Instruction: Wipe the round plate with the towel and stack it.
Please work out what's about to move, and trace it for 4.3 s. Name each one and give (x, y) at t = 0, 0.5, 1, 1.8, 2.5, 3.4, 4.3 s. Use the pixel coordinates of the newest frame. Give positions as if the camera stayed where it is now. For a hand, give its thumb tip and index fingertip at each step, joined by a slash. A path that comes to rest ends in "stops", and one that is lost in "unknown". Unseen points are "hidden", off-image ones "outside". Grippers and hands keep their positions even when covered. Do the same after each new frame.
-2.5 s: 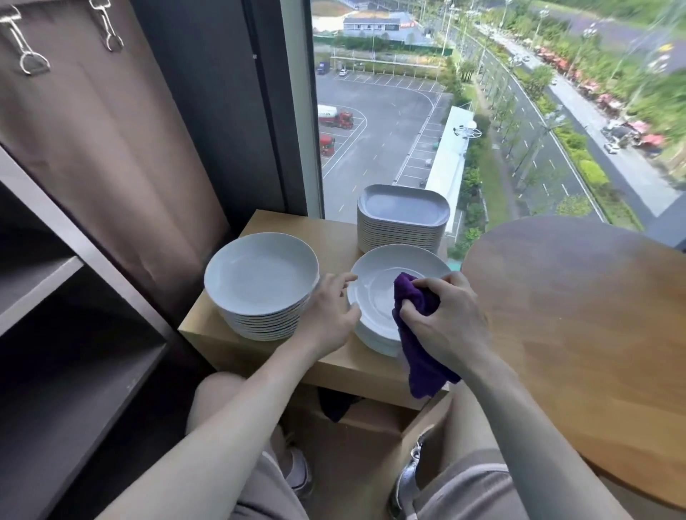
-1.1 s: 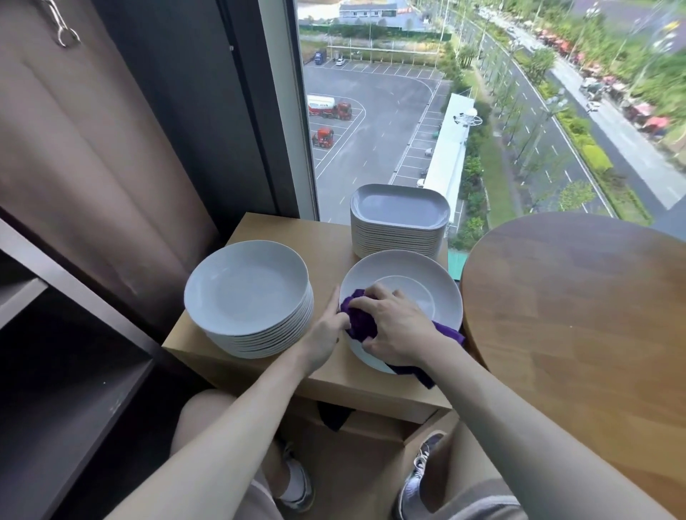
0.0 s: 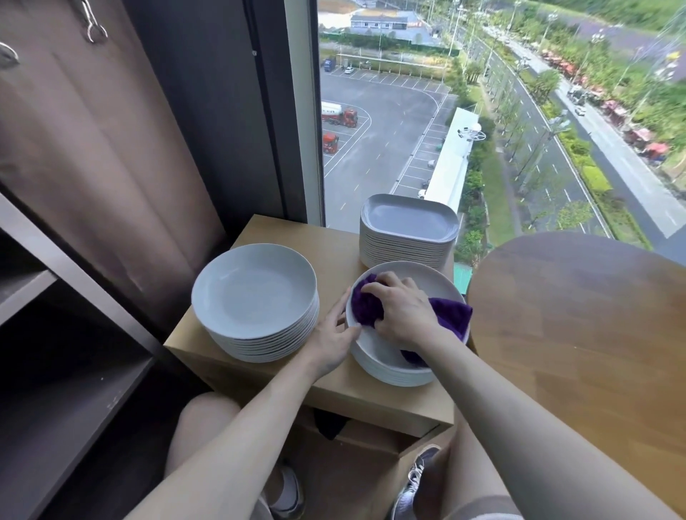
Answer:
purple towel: (413, 316) (397, 340) (432, 300) (433, 358) (406, 327) (425, 317) (416, 361)
right hand: (374, 318)/(361, 288) (410, 352)/(375, 335) (396, 308)/(395, 289) (423, 349)/(424, 338) (367, 331)/(365, 310) (390, 299)/(396, 277) (403, 344)/(414, 332)

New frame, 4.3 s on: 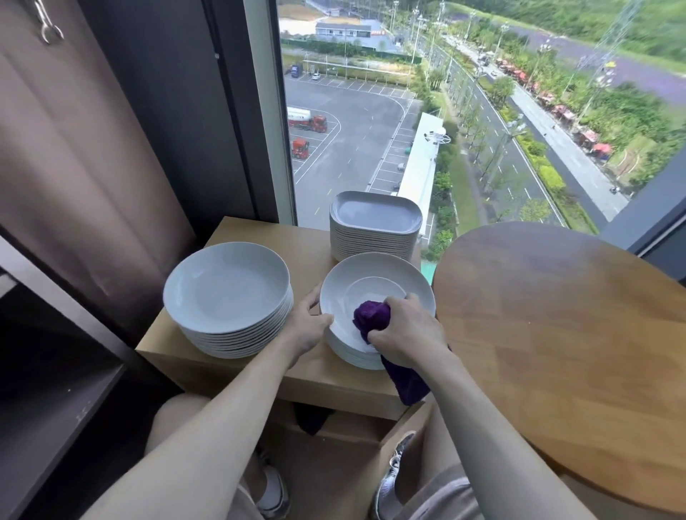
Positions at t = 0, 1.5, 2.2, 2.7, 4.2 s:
purple towel: (388, 345) (358, 323) (352, 337) (398, 332) (377, 337)
round white plate: (377, 302) (227, 275) (230, 282) stops
left hand: (327, 321)/(331, 281) (185, 316)/(177, 280) (188, 312)/(184, 302) (318, 328)/(302, 299) (338, 304)/(329, 287)
right hand: (374, 330)/(385, 318) (346, 318)/(356, 288) (343, 333)/(350, 308) (394, 328)/(401, 305) (351, 333)/(344, 323)

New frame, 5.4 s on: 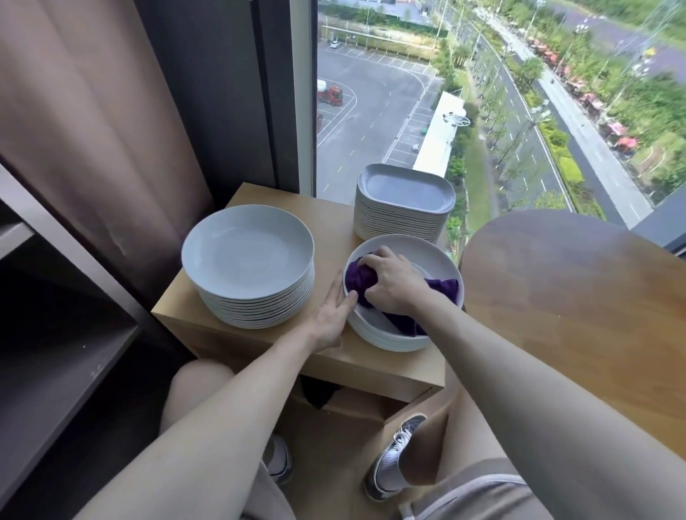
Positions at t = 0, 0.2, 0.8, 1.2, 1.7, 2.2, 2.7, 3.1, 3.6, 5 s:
purple towel: (394, 297) (396, 313) (425, 289) (403, 294) (423, 318) (437, 268) (408, 309) (444, 292) (436, 266) (432, 309)
left hand: (360, 288)/(346, 261) (360, 289)/(343, 262) (358, 295)/(346, 266) (356, 277)/(354, 263) (366, 298)/(352, 261) (363, 302)/(353, 261) (363, 298)/(349, 262) (362, 300)/(349, 262) (360, 303)/(347, 266) (353, 284)/(358, 248)
right hand: (368, 289)/(357, 267) (374, 305)/(366, 295) (401, 273)/(412, 256) (365, 289)/(355, 263) (407, 320)/(394, 307) (399, 267)/(394, 251) (378, 308)/(374, 292) (437, 283)/(434, 272) (390, 273)/(374, 261) (422, 314)/(438, 283)

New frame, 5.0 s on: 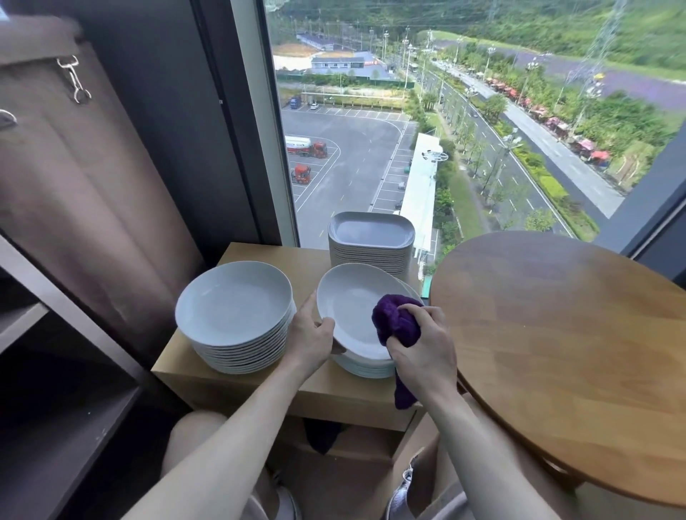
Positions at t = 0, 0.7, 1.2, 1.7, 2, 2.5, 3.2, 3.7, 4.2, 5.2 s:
purple towel: (397, 332) (318, 333) (331, 354) (346, 367) (356, 365) (396, 328) (367, 329) (397, 309) (382, 364) (396, 357)
round white plate: (368, 311) (245, 299) (228, 298) stops
left hand: (326, 319)/(328, 287) (204, 335)/(211, 302) (185, 329)/(187, 311) (196, 335)/(200, 326) (196, 320)/(161, 310) (341, 343)/(314, 313) (343, 344)/(329, 307) (340, 342)/(325, 305) (342, 341)/(324, 308) (336, 343)/(322, 309)
right hand: (388, 338)/(400, 309) (314, 330)/(326, 297) (326, 354)/(333, 322) (343, 367)/(348, 335) (355, 366)/(357, 337) (385, 329)/(401, 302) (345, 340)/(334, 313) (383, 308)/(375, 291) (362, 357)/(356, 345) (382, 333)/(389, 326)

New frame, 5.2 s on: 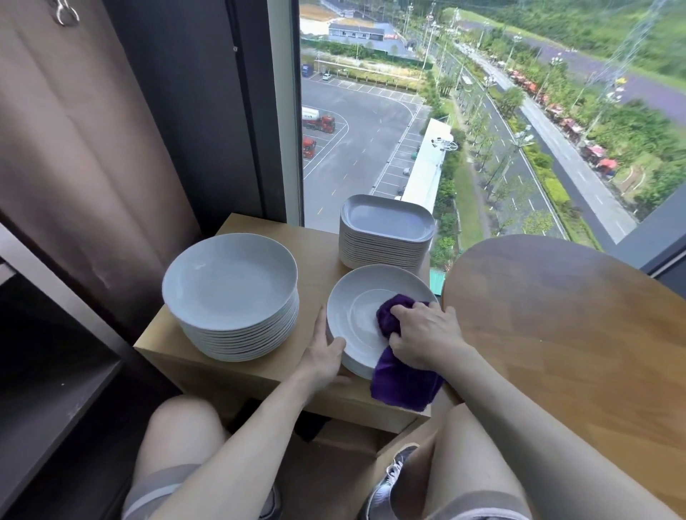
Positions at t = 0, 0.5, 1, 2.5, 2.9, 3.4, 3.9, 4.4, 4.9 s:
purple towel: (403, 359) (377, 355) (401, 321) (404, 352) (393, 380) (389, 363) (408, 367) (399, 338) (351, 346)
round white plate: (383, 317) (383, 312) (379, 316) (378, 316) (383, 314) (383, 312) (381, 311) (330, 276) (218, 254)
left hand: (340, 337)/(327, 298) (342, 333)/(330, 298) (342, 338)/(326, 300) (341, 337)/(325, 302) (346, 335)/(327, 299) (340, 329)/(325, 291) (340, 326)/(333, 279) (284, 296)/(281, 254) (175, 289)/(176, 254)
right hand: (391, 333)/(398, 325) (363, 350)/(345, 328) (391, 308)/(383, 291) (393, 330)/(394, 309) (373, 359)/(361, 340) (395, 352)/(382, 326) (413, 354)/(406, 322) (407, 320)/(405, 286) (356, 331)/(349, 295)

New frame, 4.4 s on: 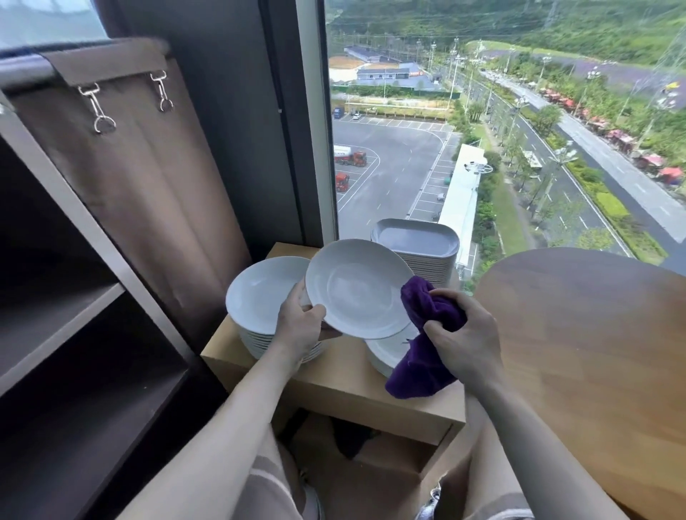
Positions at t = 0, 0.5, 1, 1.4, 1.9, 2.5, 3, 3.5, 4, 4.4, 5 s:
purple towel: (424, 341) (381, 348) (385, 369) (397, 375) (406, 378) (446, 348) (410, 368) (422, 334) (415, 366) (392, 343) (437, 366)
round white plate: (361, 288) (269, 273) (267, 284) (268, 289) (277, 292) stops
left hand: (322, 308)/(319, 271) (235, 303)/(234, 275) (237, 308)/(232, 279) (236, 310)/(231, 293) (243, 316)/(202, 294) (379, 348)/(353, 318) (379, 346)/(362, 318) stops
right hand: (431, 324)/(427, 294) (385, 335)/(379, 304) (389, 356)/(382, 328) (399, 365)/(394, 336) (409, 370)/(404, 341) (450, 339)/(450, 311) (397, 362)/(386, 345) (413, 321)/(401, 298) (414, 355)/(403, 327) (381, 345)/(376, 316) (425, 347)/(427, 331)

